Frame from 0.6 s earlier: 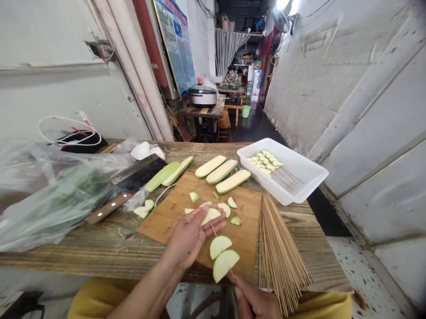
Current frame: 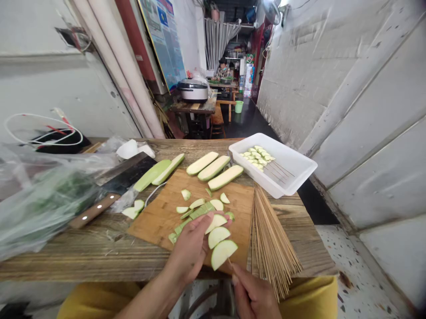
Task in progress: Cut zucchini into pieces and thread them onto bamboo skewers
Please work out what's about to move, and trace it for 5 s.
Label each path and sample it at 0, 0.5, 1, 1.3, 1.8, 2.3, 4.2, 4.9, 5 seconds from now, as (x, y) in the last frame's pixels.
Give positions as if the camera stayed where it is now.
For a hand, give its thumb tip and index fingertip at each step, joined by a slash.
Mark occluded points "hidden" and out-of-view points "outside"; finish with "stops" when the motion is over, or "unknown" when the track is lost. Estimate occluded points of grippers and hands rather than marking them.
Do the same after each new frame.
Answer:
bamboo skewer with zucchini slices: (220, 242) (263, 227) (255, 228) (252, 226) (234, 238) (224, 241) stops
half-moon zucchini slice: (216, 222) (257, 208) (248, 209) (246, 208) (227, 220) (217, 226) stops
half-moon zucchini slice: (217, 205) (217, 205) (219, 204) (220, 208) (209, 194) (202, 199) (208, 202) (208, 203) (211, 204)
left hand: (219, 213)/(225, 212) (224, 212)/(220, 197) (219, 207)/(221, 197) (221, 214)/(224, 201) (205, 192)/(217, 188) (198, 195)/(208, 192) (204, 199)/(209, 196) stops
right hand: (234, 282)/(221, 264) (273, 263)/(265, 249) (268, 265)/(258, 251) (264, 263)/(254, 249) (251, 279)/(240, 267) (243, 280)/(231, 269) (242, 279)/(230, 267) (240, 280)/(226, 267) (240, 282)/(227, 267)

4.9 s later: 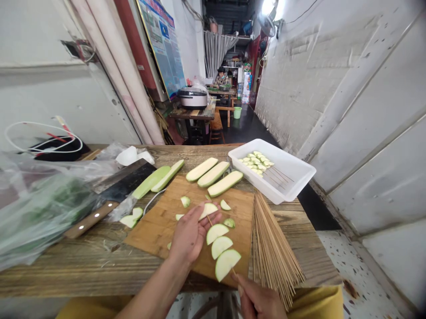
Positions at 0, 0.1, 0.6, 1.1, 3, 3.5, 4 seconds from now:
bamboo skewer with zucchini slices: (223, 249) (223, 249) (223, 248) (234, 233) (260, 162) stops
half-moon zucchini slice: (216, 232) (217, 232) (218, 232) (231, 218) hidden hidden hidden
half-moon zucchini slice: (208, 210) (211, 212) (211, 215) (226, 206) hidden hidden hidden
left hand: (205, 206)/(210, 204) (207, 208)/(211, 205) (210, 210)/(215, 207) (197, 207)/(202, 200) unknown
right hand: (242, 292)/(227, 278) (241, 294)/(228, 278) (240, 291)/(228, 274) (253, 276)/(243, 258) (269, 171)/(271, 165) (287, 236)/(288, 242) (290, 235)/(289, 241)

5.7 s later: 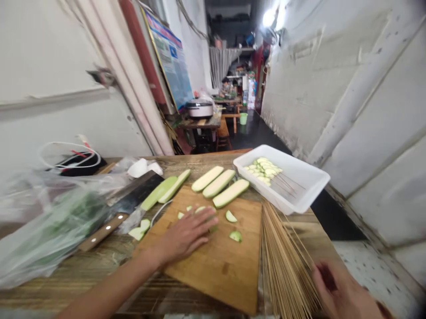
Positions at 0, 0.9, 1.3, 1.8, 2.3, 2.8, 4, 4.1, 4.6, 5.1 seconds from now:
bare bamboo skewer: (301, 247) (275, 252) (268, 252) (223, 254) (209, 250) (197, 254) (200, 250) stops
half-moon zucchini slice: hidden (214, 224) (215, 224) (197, 210) (181, 212) (178, 220) (182, 219) stops
left hand: (206, 236)/(219, 221) (214, 230)/(221, 208) (216, 229)/(220, 208) (191, 211)/(201, 204) (175, 213)/(182, 203) (172, 214)/(179, 205) (174, 213)/(181, 203) stops
right hand: (316, 273)/(315, 272) (301, 295)/(292, 285) (294, 295)/(284, 283) (239, 293)/(231, 272) (217, 291)/(214, 270) (209, 295)/(205, 273) (214, 291)/(209, 270) (214, 290)/(208, 270) (215, 291)/(209, 271) (216, 294)/(209, 273)

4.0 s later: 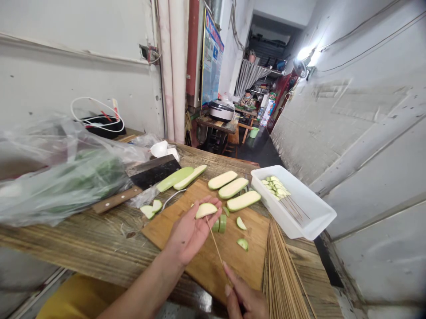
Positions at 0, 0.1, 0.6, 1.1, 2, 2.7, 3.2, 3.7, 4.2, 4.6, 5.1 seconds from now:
left hand: (201, 202)/(208, 195) (201, 203)/(209, 195) (201, 202)/(209, 194) (202, 202)/(210, 194) (206, 206)/(214, 200) (207, 208)/(214, 201) (208, 205)/(215, 199) stops
right hand: (228, 287)/(220, 267) (228, 287)/(221, 266) (229, 288)/(221, 267) (229, 290)/(222, 269) (230, 293)/(224, 270) (232, 298)/(226, 272) (236, 298)/(228, 271) (233, 299)/(226, 272) (235, 298)/(226, 271) (235, 299)/(227, 272) (236, 295)/(228, 269)

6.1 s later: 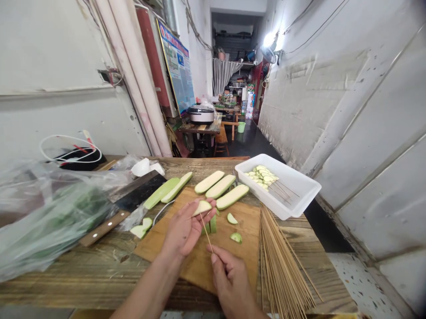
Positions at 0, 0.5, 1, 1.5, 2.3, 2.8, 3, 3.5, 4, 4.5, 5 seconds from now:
bare bamboo skewer: (208, 239) (208, 239) (209, 238) (210, 237) (212, 238) (210, 243) (211, 244) (214, 245) (216, 246) (219, 245) (215, 246)
half-moon zucchini slice: (202, 207) (203, 207) (205, 209) (209, 212) (210, 216) (208, 219) (206, 219) (208, 217) (211, 221) (215, 223) (207, 218)
left hand: (200, 202)/(206, 199) (201, 202)/(206, 200) (205, 204)/(209, 203) (206, 207)/(209, 206) (205, 209)/(211, 207) (205, 211)/(212, 210) (203, 211)/(212, 210) (203, 209)/(213, 207) (207, 212)/(217, 210) (211, 213)/(220, 213) (203, 210)/(211, 208)
right hand: (210, 253)/(201, 251) (210, 253)/(199, 248) (209, 247)/(198, 245) (209, 245)/(198, 242) (212, 244)/(201, 249) (209, 256)/(201, 241) (209, 257)/(204, 236) (213, 265)/(209, 239) (215, 264)/(208, 242) (219, 254)/(208, 259) (220, 258)/(213, 268)

